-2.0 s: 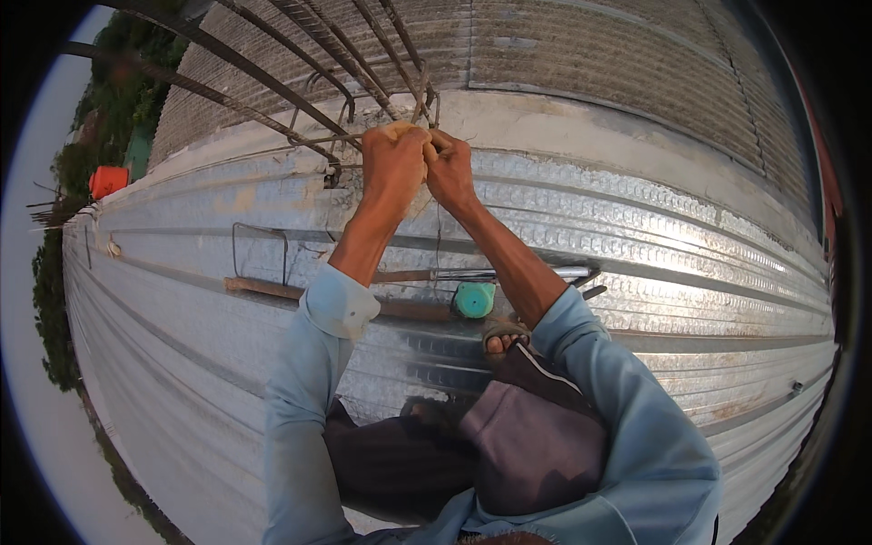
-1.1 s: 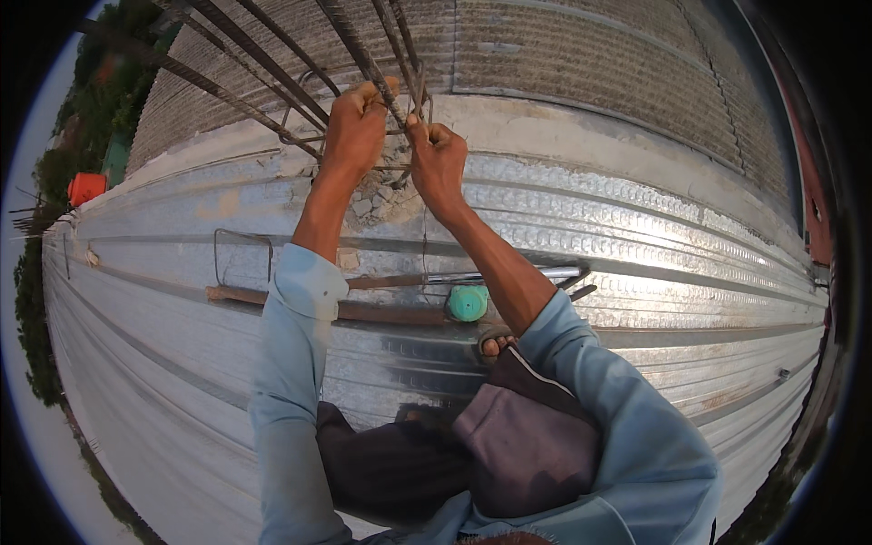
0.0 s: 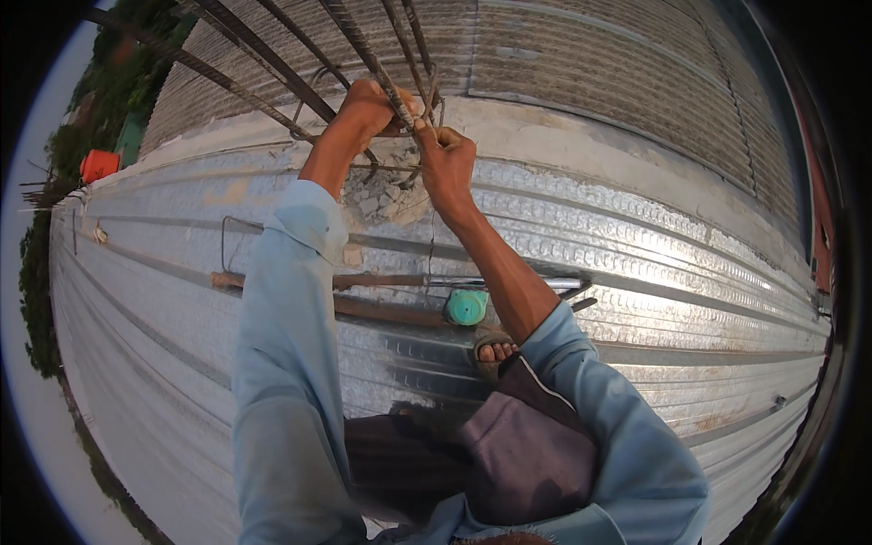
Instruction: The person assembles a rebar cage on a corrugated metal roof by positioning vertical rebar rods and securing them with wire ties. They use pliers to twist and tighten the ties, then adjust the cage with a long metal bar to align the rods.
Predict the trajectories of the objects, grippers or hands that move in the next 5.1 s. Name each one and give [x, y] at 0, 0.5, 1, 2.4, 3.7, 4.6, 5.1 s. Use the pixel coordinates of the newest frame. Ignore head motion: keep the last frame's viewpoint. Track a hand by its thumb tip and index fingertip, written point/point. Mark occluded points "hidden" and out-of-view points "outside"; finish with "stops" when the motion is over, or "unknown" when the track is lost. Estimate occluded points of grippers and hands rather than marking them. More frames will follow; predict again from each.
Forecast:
steel pincer pliers: [576, 297] [576, 297] [576, 297] [576, 297] [536, 313] [602, 261] [573, 174]
thin tie wire strand: [432, 234] [432, 232] [426, 247] [458, 228] [484, 241] [489, 248] [473, 229]
left hand: [416, 102]/[412, 101] [382, 122]/[381, 123] [387, 140]/[381, 140] [419, 121]/[408, 125] [280, 157]/[292, 158] [394, 164]/[395, 186] [590, 228]/[582, 181]
right hand: [419, 124]/[425, 153] [414, 123]/[415, 148] [412, 135]/[409, 140] [439, 154]/[433, 155] [558, 315]/[541, 302] [630, 295]/[631, 298] [561, 218]/[565, 198]

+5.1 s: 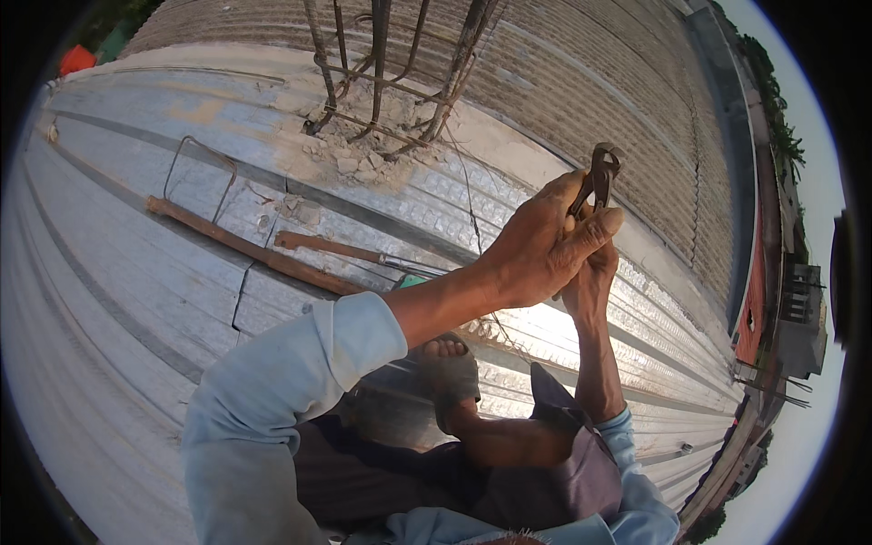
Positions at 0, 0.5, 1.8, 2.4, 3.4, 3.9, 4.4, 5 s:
steel pincer pliers: [597, 184] [498, 136] [500, 110] [490, 164] [475, 133] [485, 156] [489, 150] [495, 152]
thin tie wire strand: [471, 211] [476, 228] [515, 214] [490, 245] [463, 232] [556, 253] [527, 291] hidden
left hand: [628, 222]/[594, 194] [453, 125]/[446, 124] [447, 118]/[452, 118] [440, 103]/[436, 104] [443, 100]/[444, 95] [432, 109]/[436, 109] [483, 119]/[494, 125] [482, 99]/[486, 128]
right hand: [563, 222]/[565, 207] [517, 175]/[515, 143] [527, 113]/[531, 105] [475, 178]/[482, 195] [489, 170]/[498, 146] [473, 174]/[485, 186] [501, 196]/[520, 181] [517, 199]/[539, 174]

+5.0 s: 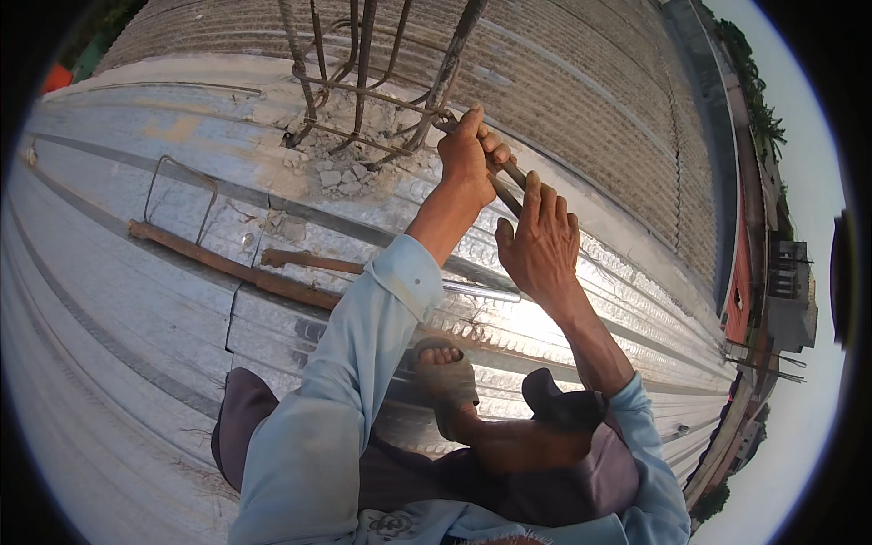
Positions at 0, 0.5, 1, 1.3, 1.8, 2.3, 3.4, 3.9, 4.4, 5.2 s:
steel pincer pliers: [493, 163] [507, 150] [499, 175] [498, 171] [495, 179] [512, 166] [350, 270] [378, 269] stops
thin tie wire strand: hidden hidden hidden hidden [549, 218] [514, 219] [466, 200] [461, 202] [521, 149] [443, 267]
left hand: [475, 105]/[480, 135] [481, 112]/[488, 131] [474, 103]/[483, 143] [483, 115]/[489, 138] [485, 120]/[494, 148] [461, 89]/[496, 126] [392, 266]/[371, 245] [444, 204]/[427, 196] [506, 120]/[505, 124] [380, 233]/[385, 248]
right hand: [513, 208]/[534, 181] [520, 179]/[533, 169] [505, 214]/[514, 223] [509, 208]/[523, 213] [562, 200]/[531, 199] [537, 239]/[524, 236] [484, 198]/[476, 193] [482, 202]/[472, 206] [536, 165]/[510, 171] [420, 308]/[423, 309]

